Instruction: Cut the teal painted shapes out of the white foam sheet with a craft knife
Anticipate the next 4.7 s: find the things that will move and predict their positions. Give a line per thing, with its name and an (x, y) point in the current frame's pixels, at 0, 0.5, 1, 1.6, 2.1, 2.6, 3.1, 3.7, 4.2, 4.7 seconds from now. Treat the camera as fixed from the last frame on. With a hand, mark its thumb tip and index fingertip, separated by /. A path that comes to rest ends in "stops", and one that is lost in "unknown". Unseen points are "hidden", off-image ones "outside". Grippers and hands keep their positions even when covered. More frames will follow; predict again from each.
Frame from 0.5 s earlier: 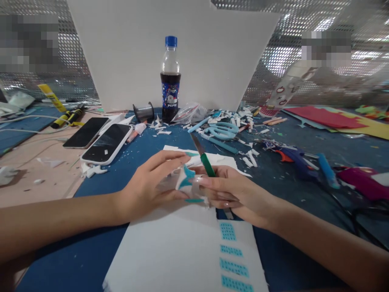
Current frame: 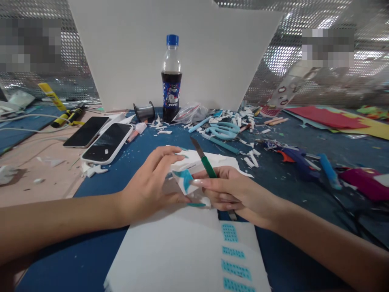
small white foam piece with teal painted shape: (185, 181) (189, 186) (182, 176) (180, 174) (179, 177) (179, 178) (178, 180) (180, 181) (181, 184) (183, 187)
green-handled craft knife: (206, 163) (205, 165) (208, 159) (208, 171) (202, 180) (202, 181) (201, 181) (201, 182) (200, 183) (199, 185)
left hand: (193, 199)/(184, 166) (192, 197)/(192, 172) (185, 181)/(186, 167) (183, 180)/(184, 168) (179, 179)/(183, 168) (179, 180)/(184, 170) (180, 181)/(183, 174) (179, 182)/(181, 176) (178, 182)/(184, 177) (179, 184)/(185, 182)
right hand: (196, 180)/(194, 182) (195, 180)/(193, 185) (207, 171)/(197, 175) (209, 176)/(198, 182) (207, 178)/(204, 185) (205, 178)/(204, 185) (203, 177)/(204, 186) (202, 178)/(204, 188) (202, 181)/(202, 190) (201, 184)/(199, 191)

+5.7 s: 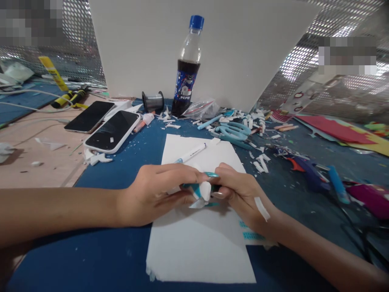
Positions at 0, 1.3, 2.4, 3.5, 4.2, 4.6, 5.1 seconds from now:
left hand: (195, 193)/(206, 185) (195, 185)/(203, 183) (194, 192)/(200, 180) (192, 186)/(200, 179) (195, 189)/(199, 187) (194, 192)/(204, 188) (196, 195)/(203, 190)
right hand: (221, 188)/(210, 196) (223, 185)/(212, 195) (228, 189)/(218, 196) (222, 186)/(214, 196) (222, 186)/(214, 197) (220, 186)/(211, 195) (219, 189)/(209, 196)

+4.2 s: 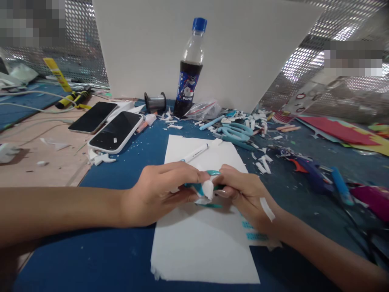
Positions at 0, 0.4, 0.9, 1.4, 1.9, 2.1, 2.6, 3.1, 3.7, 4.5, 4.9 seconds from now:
small white foam piece with teal painted shape: (205, 190) (206, 193) (206, 196) (207, 199) (208, 195) (206, 194) (205, 193) (208, 197) (208, 198) (209, 201) (208, 197)
left hand: (199, 189)/(204, 187) (199, 193)/(208, 188) (200, 195)/(207, 191) (199, 196)/(209, 193) (197, 191)/(211, 189) (196, 188)/(211, 186) (194, 187)/(206, 186) (198, 192)/(207, 194) (197, 192)/(209, 195) (195, 192)/(212, 194) (202, 193)/(207, 192)
right hand: (226, 186)/(217, 197) (224, 187)/(214, 196) (224, 190)/(213, 197) (223, 191)/(214, 199) (225, 192)/(220, 200) (226, 191)/(218, 198) (226, 191)/(216, 197) (225, 190)/(215, 196) (224, 189)/(223, 200) (226, 195)/(215, 199) (227, 190)/(221, 198)

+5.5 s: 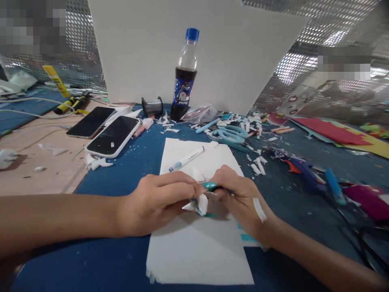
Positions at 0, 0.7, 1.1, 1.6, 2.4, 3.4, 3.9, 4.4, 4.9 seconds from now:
small white foam piece with teal painted shape: (201, 204) (200, 201) (202, 205) (201, 201) (199, 198) (193, 184) stops
green-handled craft knife: (211, 191) (212, 190) (212, 191) (212, 188) (212, 185) (231, 172) (222, 179) (218, 185) (214, 185)
left hand: (190, 195)/(197, 204) (196, 203)/(200, 196) (197, 203)/(203, 200) (201, 203)/(200, 185) (194, 195)/(196, 192) (195, 187)/(201, 173) (196, 190)/(199, 174) stops
right hand: (217, 194)/(212, 201) (217, 191)/(212, 198) (218, 191)/(211, 199) (216, 188)/(210, 196) (213, 184)/(212, 195) (216, 184)/(208, 180) (212, 185)/(204, 190) (222, 182)/(225, 211) (217, 182)/(224, 213)

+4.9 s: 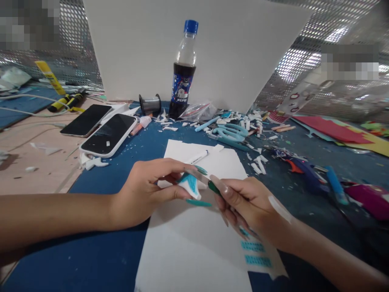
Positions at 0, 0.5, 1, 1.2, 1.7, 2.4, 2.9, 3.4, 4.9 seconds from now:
small white foam piece with teal painted shape: (190, 185) (190, 187) (191, 190) (191, 192) (191, 195) (193, 196) (193, 197) (191, 187) (196, 186)
green-handled craft knife: (213, 186) (211, 188) (211, 193) (210, 193) (210, 197) (209, 204) (208, 210) (224, 173) (217, 176)
left hand: (192, 191)/(197, 175) (193, 192)/(200, 176) (192, 195)/(201, 177) (193, 194)/(201, 180) (192, 196)/(203, 180) (193, 205)/(204, 182) (196, 203)/(205, 187) (194, 193)/(197, 178) (201, 195)/(200, 165)
right hand: (216, 183)/(223, 215) (215, 185)/(223, 217) (213, 191)/(225, 224) (210, 190)/(224, 223) (212, 194)/(228, 229) (211, 200)/(228, 231) (213, 202)/(230, 236) (210, 184)/(206, 183) (202, 189)/(202, 197)

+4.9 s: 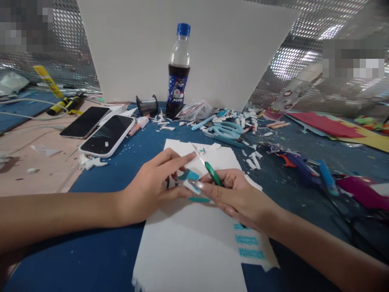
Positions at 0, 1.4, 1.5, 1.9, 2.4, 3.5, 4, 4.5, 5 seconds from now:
small white foam piece with teal painted shape: (191, 181) (186, 181) (186, 182) (187, 184) (186, 184) (185, 187) (186, 189) (186, 191) (185, 187)
green-handled craft knife: (210, 170) (211, 193) (212, 191) (209, 192) (209, 191) (212, 190) (210, 192) (209, 193) (208, 190)
left hand: (195, 188)/(195, 161) (185, 183)/(196, 171) (184, 184)/(196, 172) (185, 186)/(196, 175) (187, 186)/(191, 179) (184, 188)/(191, 178) (187, 188)/(191, 181) (186, 189)/(193, 184) (187, 191)/(190, 180)
right hand: (196, 183)/(197, 191) (214, 195)/(205, 194) (211, 192)/(205, 193) (211, 194)/(205, 192) (210, 192)/(203, 192) (212, 189)/(205, 193) (211, 187)/(205, 193) (210, 188)/(205, 192) (211, 191)/(203, 193)

